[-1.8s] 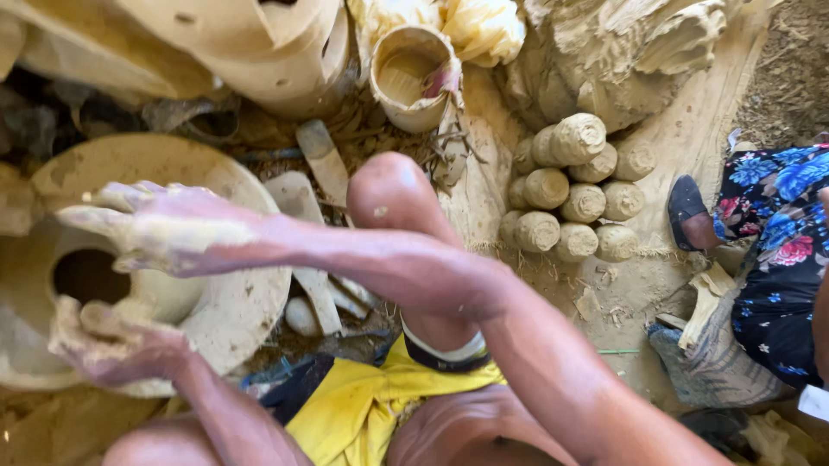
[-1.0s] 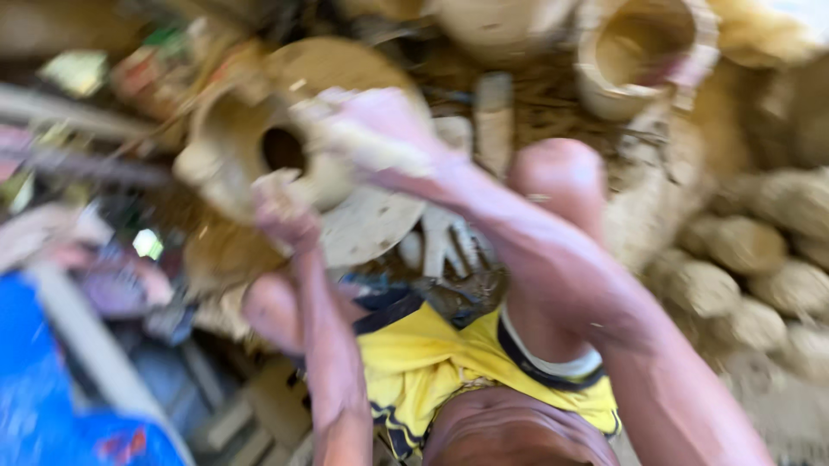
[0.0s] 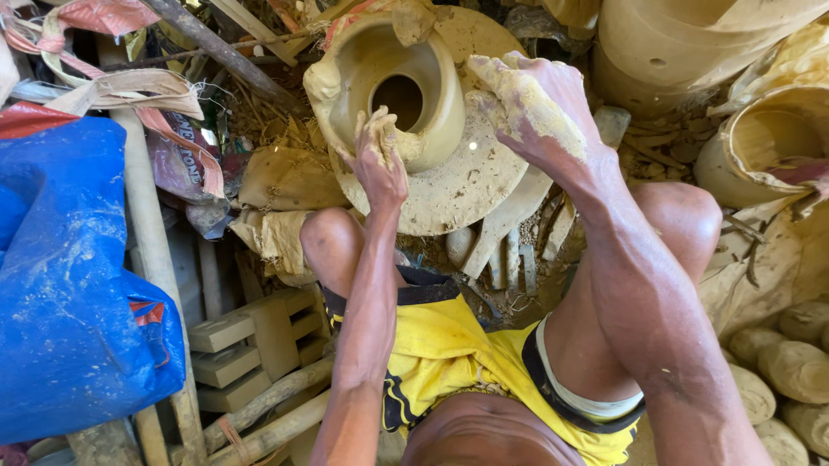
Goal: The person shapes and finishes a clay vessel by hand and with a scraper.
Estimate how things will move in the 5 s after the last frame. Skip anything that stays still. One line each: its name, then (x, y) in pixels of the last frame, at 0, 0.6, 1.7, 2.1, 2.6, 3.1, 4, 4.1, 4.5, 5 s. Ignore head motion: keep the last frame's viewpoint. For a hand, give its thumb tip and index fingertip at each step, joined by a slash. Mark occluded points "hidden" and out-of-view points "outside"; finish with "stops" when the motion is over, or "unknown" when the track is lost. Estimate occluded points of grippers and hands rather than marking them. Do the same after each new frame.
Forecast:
clay vessel with three rim knobs: (391, 93) (395, 86) (395, 90) (402, 98) (411, 96) (408, 98) (414, 107) (422, 103) (410, 96) (407, 96)
round pottery wheel: (434, 122) (434, 122) (417, 125) (412, 134) (419, 133) (407, 139) (434, 134) stops
left hand: (390, 134)/(386, 115) (437, 149)/(413, 124) (354, 130)/(326, 144) (356, 126)/(345, 131) (331, 98)/(327, 101) (359, 155)/(338, 152) (498, 143)/(459, 95) (480, 141)/(466, 109) (476, 141)/(457, 116) (440, 162)/(441, 111)
right hand: (490, 109)/(492, 82) (496, 119)/(496, 92) (504, 128)/(495, 86) (493, 141)/(475, 102) (489, 138)/(477, 101) (526, 151)/(515, 106) (503, 189)/(527, 152) (507, 196)/(532, 162) (508, 185)/(529, 169) (513, 183)/(532, 160)

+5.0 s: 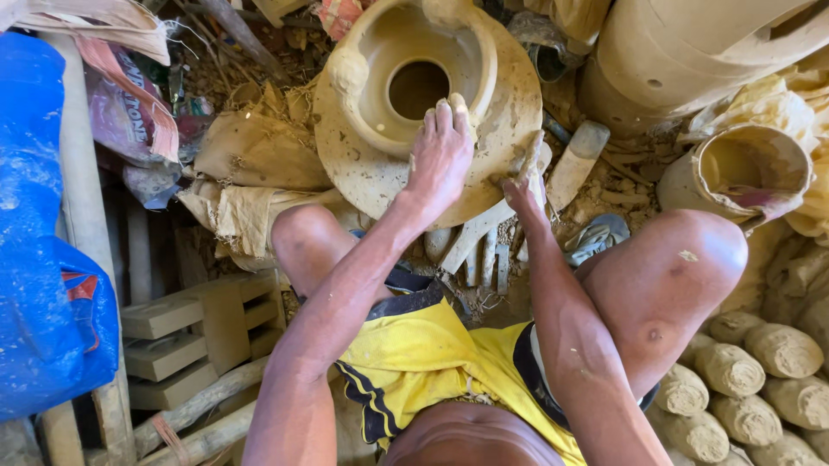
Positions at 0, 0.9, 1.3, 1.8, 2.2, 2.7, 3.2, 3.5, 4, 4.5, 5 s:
clay vessel with three rim knobs: (414, 78) (405, 70) (411, 66) (400, 71) (408, 81) (420, 81) (420, 84) (424, 90) (430, 88) (417, 91) (420, 104)
left hand: (443, 153)/(451, 97) (453, 152)/(448, 92) (458, 118)/(447, 92) (437, 102)/(433, 63) (428, 130)/(452, 80) (461, 116)/(460, 109) (470, 134)/(452, 123) (469, 141)/(451, 129) (457, 140)/(450, 119) (420, 168)/(361, 164) (434, 148)/(379, 153)
right hand: (501, 179)/(520, 156) (503, 167)/(521, 145) (510, 163)/(536, 131) (509, 158)/(536, 125) (498, 141)/(512, 102) (488, 152)/(490, 138) (462, 186)/(459, 203) (495, 168)/(506, 133) (462, 168)/(484, 122) (475, 155)/(464, 115) (495, 158)/(488, 113)

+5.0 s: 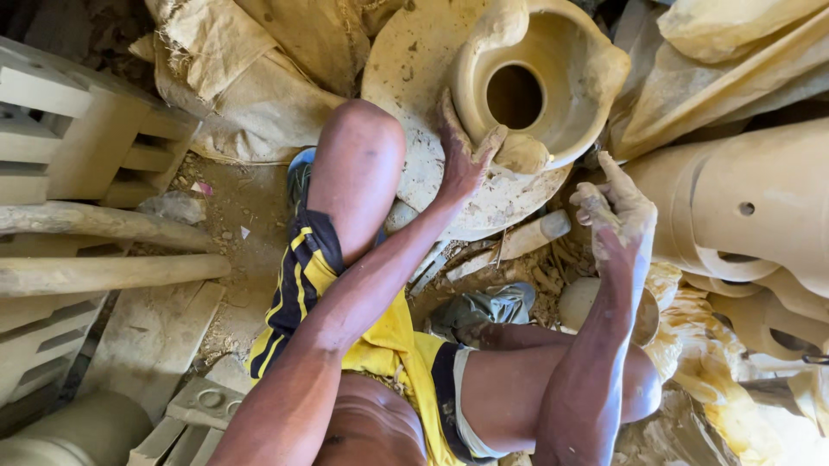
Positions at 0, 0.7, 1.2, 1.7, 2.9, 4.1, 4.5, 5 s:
left hand: (506, 131)/(449, 89) (498, 138)/(446, 100) (507, 135)/(445, 90) (507, 128)/(441, 91) (481, 88)/(439, 60) (477, 97)/(461, 66) (467, 101)/(473, 83) (480, 103)/(451, 72)
right hand: (580, 192)/(601, 151) (636, 156)/(630, 136) (595, 133)/(603, 112) (542, 112)/(539, 92) (513, 105)/(499, 115) (496, 149)/(512, 107) (489, 194)/(529, 116) (483, 210)/(525, 150)

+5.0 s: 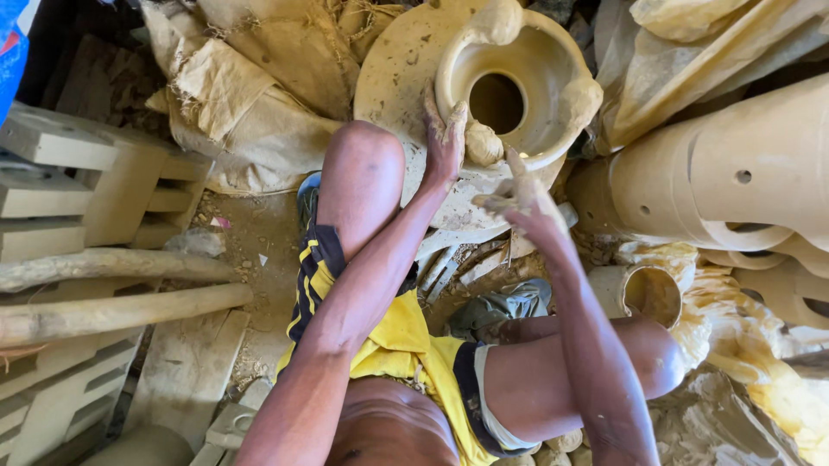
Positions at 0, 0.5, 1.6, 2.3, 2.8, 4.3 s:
left hand: (463, 105)/(433, 81) (459, 119)/(428, 97) (469, 101)/(427, 72) (469, 116)/(440, 93) (469, 118)/(432, 87) (459, 97)/(418, 62)
right hand: (478, 201)/(510, 140) (490, 156)/(534, 129) (492, 125)/(505, 127) (494, 128)/(498, 137) (494, 122)/(504, 130) (538, 124)/(560, 68)

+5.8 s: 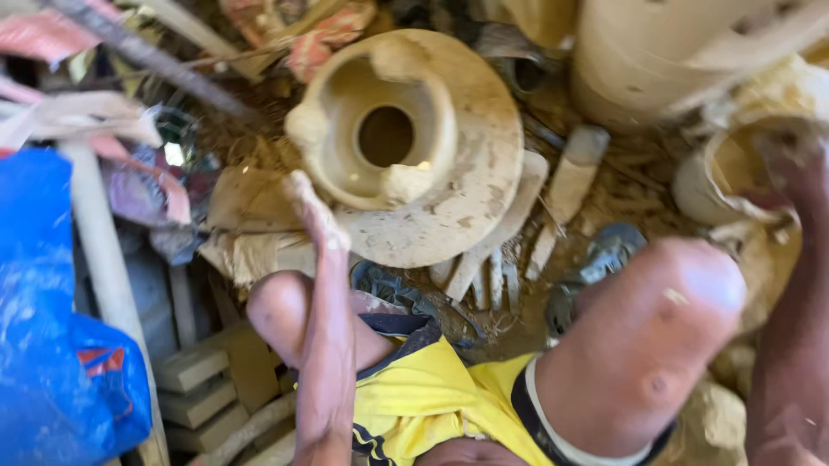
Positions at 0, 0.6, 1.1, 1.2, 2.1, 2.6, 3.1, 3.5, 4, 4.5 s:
clay vessel with three rim knobs: (376, 124) (388, 147) (390, 150) (389, 150) (391, 147) (386, 144) (390, 138) (391, 139) (389, 139) (384, 144)
round pottery wheel: (412, 150) (415, 171) (401, 179) (393, 176) stops
left hand: (299, 173)/(288, 170) (325, 183)/(326, 168) (344, 177)/(335, 168) (346, 178)/(333, 169) (365, 172)/(344, 170) (368, 160)/(340, 166) (363, 163)/(333, 167) (361, 161)/(334, 165) (358, 161)/(330, 166) (354, 162)/(325, 168)
right hand: (738, 179)/(768, 135) (725, 190)/(750, 180) (727, 204)/(771, 166) (644, 206)/(675, 160) (391, 189)/(397, 189) (385, 207)/(383, 200) (416, 213)/(420, 186) (416, 220)/(415, 194) (412, 216)/(418, 196) (401, 222)/(408, 195)

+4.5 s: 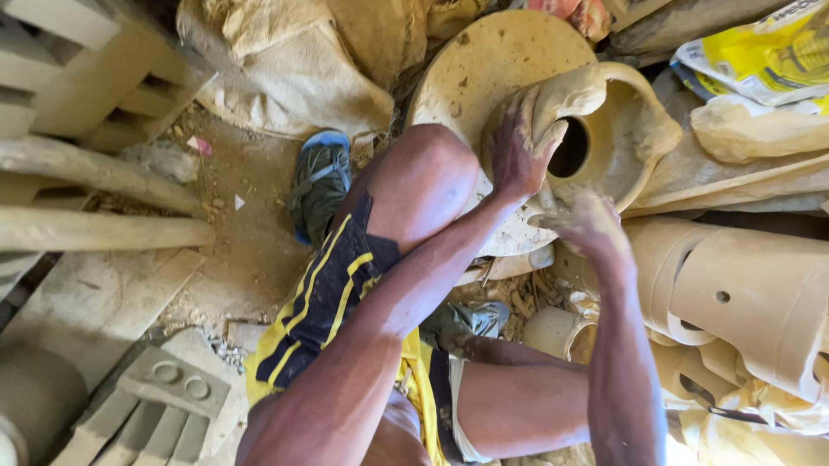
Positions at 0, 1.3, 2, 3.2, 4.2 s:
clay vessel with three rim knobs: (583, 140) (597, 155) (586, 149) (595, 145) (592, 139)
right hand: (535, 210)/(559, 198) (552, 245)/(578, 210) (546, 248)/(624, 214) (560, 218)/(627, 199) (591, 204)/(609, 192)

